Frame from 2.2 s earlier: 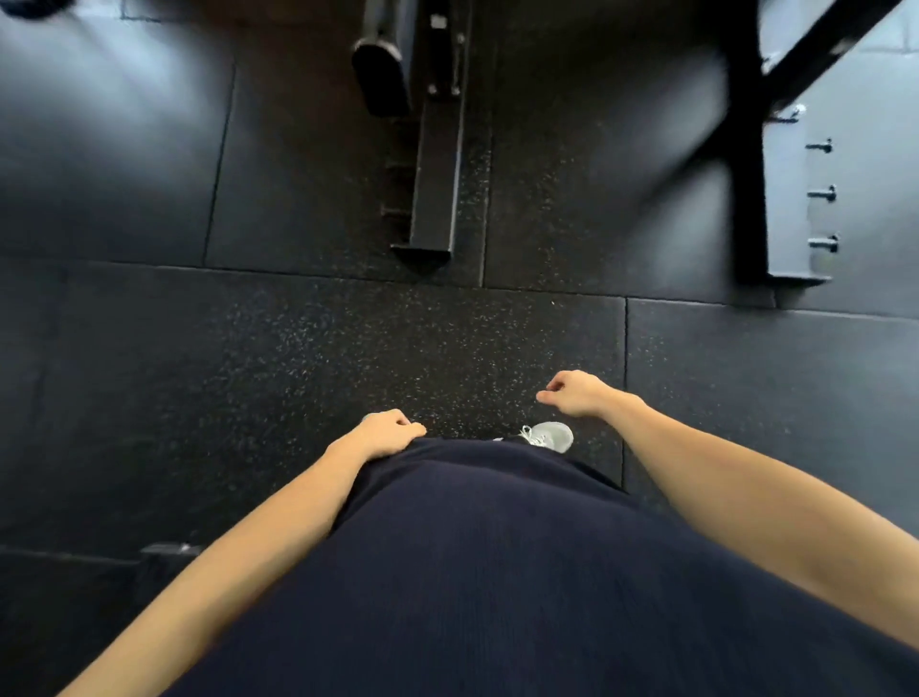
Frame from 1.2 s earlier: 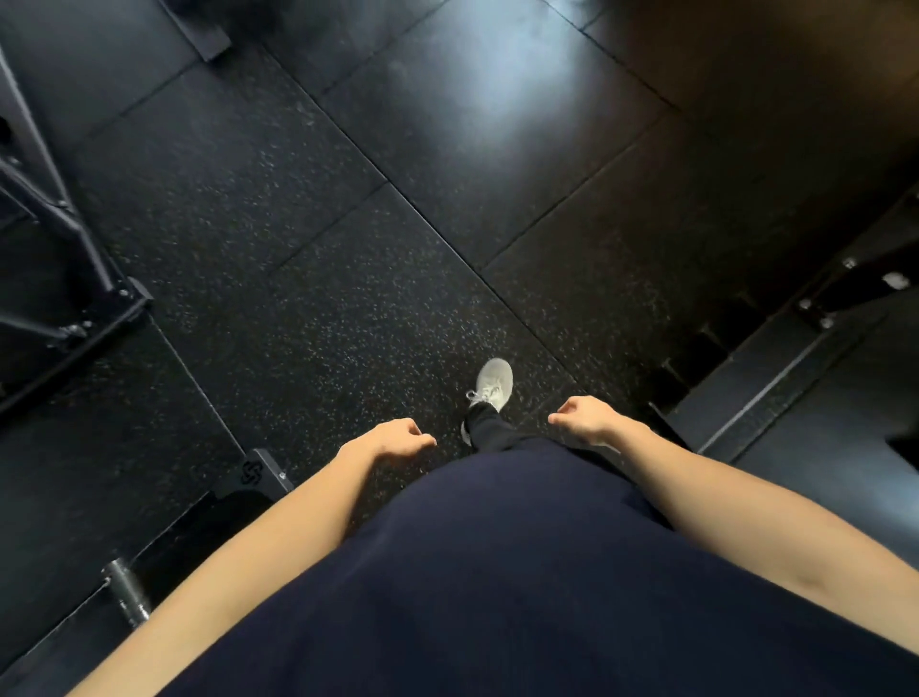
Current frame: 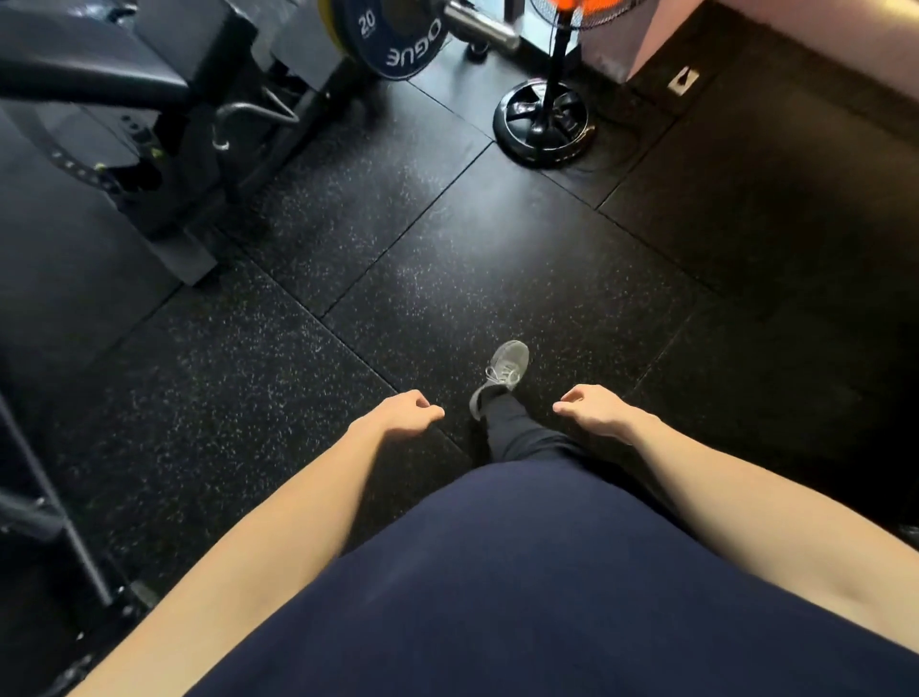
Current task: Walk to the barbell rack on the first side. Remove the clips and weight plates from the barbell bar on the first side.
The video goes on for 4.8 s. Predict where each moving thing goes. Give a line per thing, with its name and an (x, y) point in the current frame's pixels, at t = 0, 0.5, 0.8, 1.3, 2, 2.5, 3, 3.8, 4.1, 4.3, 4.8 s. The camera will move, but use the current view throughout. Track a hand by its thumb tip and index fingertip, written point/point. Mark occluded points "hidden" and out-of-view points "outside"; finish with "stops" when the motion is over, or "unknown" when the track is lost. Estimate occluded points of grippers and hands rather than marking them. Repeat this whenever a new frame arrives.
left hand: (442, 405)/(428, 408) (497, 178)/(480, 192) (565, 113)/(553, 119) (697, 84)/(696, 92) outside unknown
right hand: (553, 401)/(562, 400) (582, 211)/(589, 221) (636, 168)/(641, 184) (716, 162)/(713, 191) outside unknown

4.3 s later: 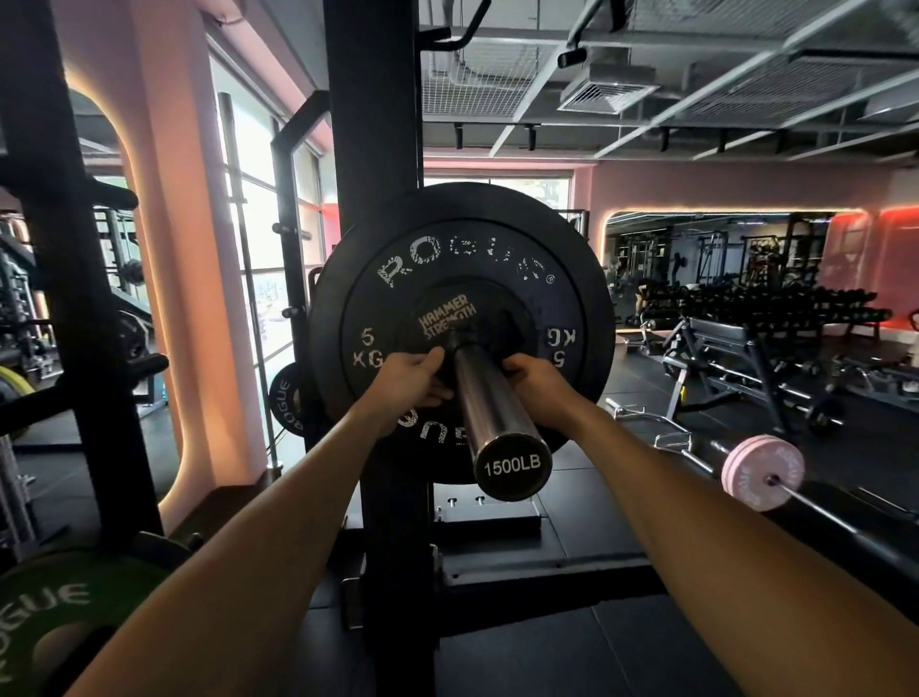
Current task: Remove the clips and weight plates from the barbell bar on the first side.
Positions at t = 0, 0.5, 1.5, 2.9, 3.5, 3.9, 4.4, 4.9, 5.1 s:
black barbell collar clip: (465, 349) (465, 348) (477, 345) (533, 474) (905, 693) outside (777, 483) (668, 506) (655, 526)
left hand: (441, 351)/(450, 371) (434, 326)/(448, 357) (476, 326)/(461, 344) (512, 417)/(558, 445) outside/(811, 600) outside/(875, 476) (770, 533)/(744, 461) (679, 532)/(656, 497) (661, 554)/(644, 517)
right hand: (510, 386)/(498, 376) (517, 372)/(500, 375) (477, 313)/(496, 335) (589, 406)/(581, 461) outside outside (805, 473)/(799, 476) (684, 509)/(696, 509) (674, 530)/(681, 530)

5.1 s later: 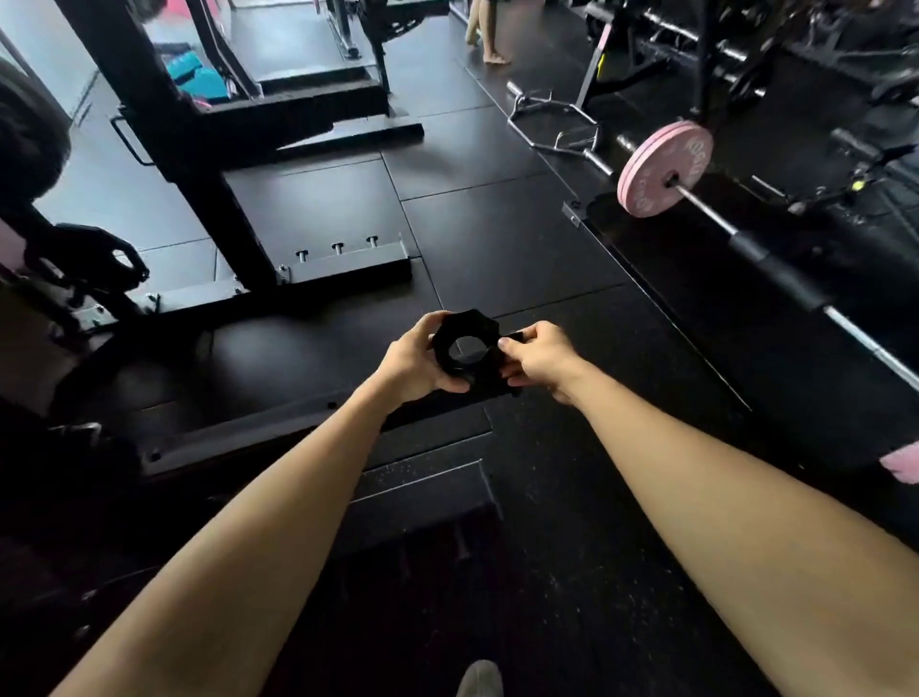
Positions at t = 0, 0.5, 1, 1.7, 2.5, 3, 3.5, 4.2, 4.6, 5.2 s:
left hand: (468, 396)/(457, 326) (465, 394)/(453, 338) (467, 415)/(435, 354) outside unknown
right hand: (500, 345)/(513, 342) (496, 358)/(503, 359) (507, 381)/(517, 366) outside unknown

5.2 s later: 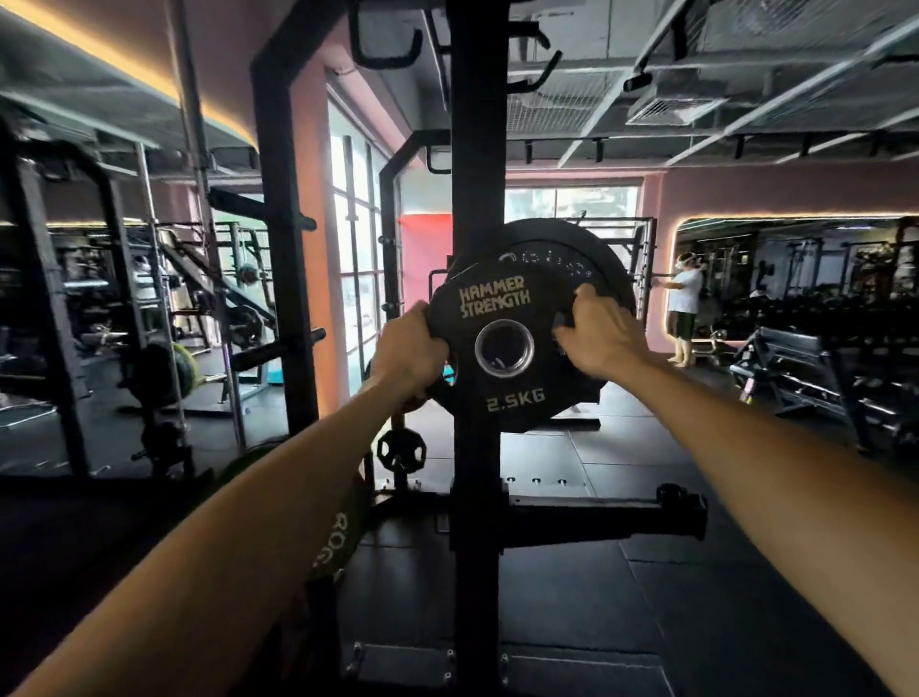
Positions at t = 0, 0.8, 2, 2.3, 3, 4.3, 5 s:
small black Hammer Strength 2.5 kg plate: (504, 346) (143, 328) (200, 203) (226, 200) (272, 214) stops
left hand: (429, 338)/(429, 320) (74, 316)/(83, 298) (165, 197)/(167, 186) (195, 194)/(196, 186) (247, 202)/(239, 198) (241, 289)/(243, 279) (149, 313)/(156, 297)
right hand: (552, 321)/(573, 307) (177, 299)/(206, 293) (228, 191)/(238, 198) (252, 190)/(260, 197) (293, 204)/(304, 204) (258, 281)/(289, 268) (202, 310)/(253, 288)

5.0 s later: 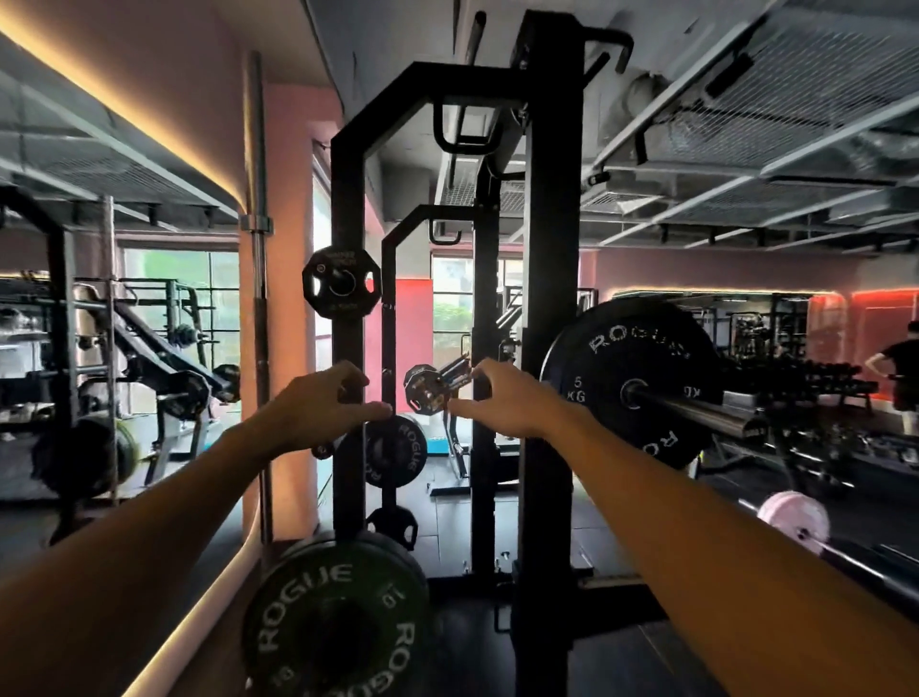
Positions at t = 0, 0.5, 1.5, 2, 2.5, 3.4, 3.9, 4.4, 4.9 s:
large black Rogue 5 kg plate: (632, 391) (632, 391) (632, 391) (634, 390) (614, 395) (696, 414) (765, 437) (656, 477) (396, 488)
left hand: (399, 404)/(376, 383) (648, 401)/(599, 375) (690, 380)/(640, 355) (637, 377)/(577, 343) (592, 367)/(547, 345) (678, 385)/(605, 356) (746, 388)/(646, 344) (602, 432)/(473, 368) (242, 442)/(179, 374)
right hand: (450, 400)/(475, 372) (721, 411)/(729, 377) (799, 381)/(803, 362) (724, 374)/(734, 338) (674, 362)/(691, 345) (795, 376)/(794, 356) outside/(896, 353) (836, 410)/(803, 376) (518, 424)/(539, 383)

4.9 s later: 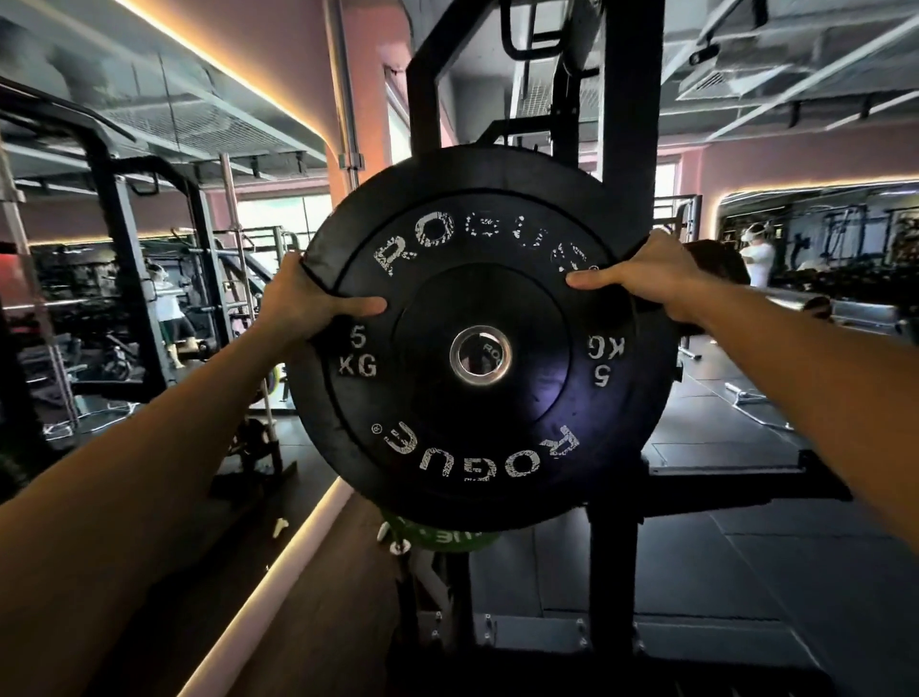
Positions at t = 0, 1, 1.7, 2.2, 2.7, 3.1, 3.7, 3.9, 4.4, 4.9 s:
large black Rogue 5 kg plate: (481, 345) (415, 336) (423, 339) (433, 328) stops
left hand: (383, 300)/(336, 267) (356, 308)/(333, 289) (380, 318)/(358, 301) (394, 314)/(370, 293) (399, 314)/(375, 293) (397, 316)/(370, 288) (427, 309)/(415, 302) (447, 314)/(433, 309) (485, 323)/(465, 313) (621, 339)/(586, 327)
right hand: (565, 282)/(587, 258) (453, 299)/(476, 284) (454, 314)/(475, 303) (458, 307)/(497, 299) (465, 306)/(497, 293) (469, 312)/(499, 288) (482, 313)/(497, 301) (500, 317)/(515, 302) (537, 331)/(552, 303) (693, 349)/(698, 313)

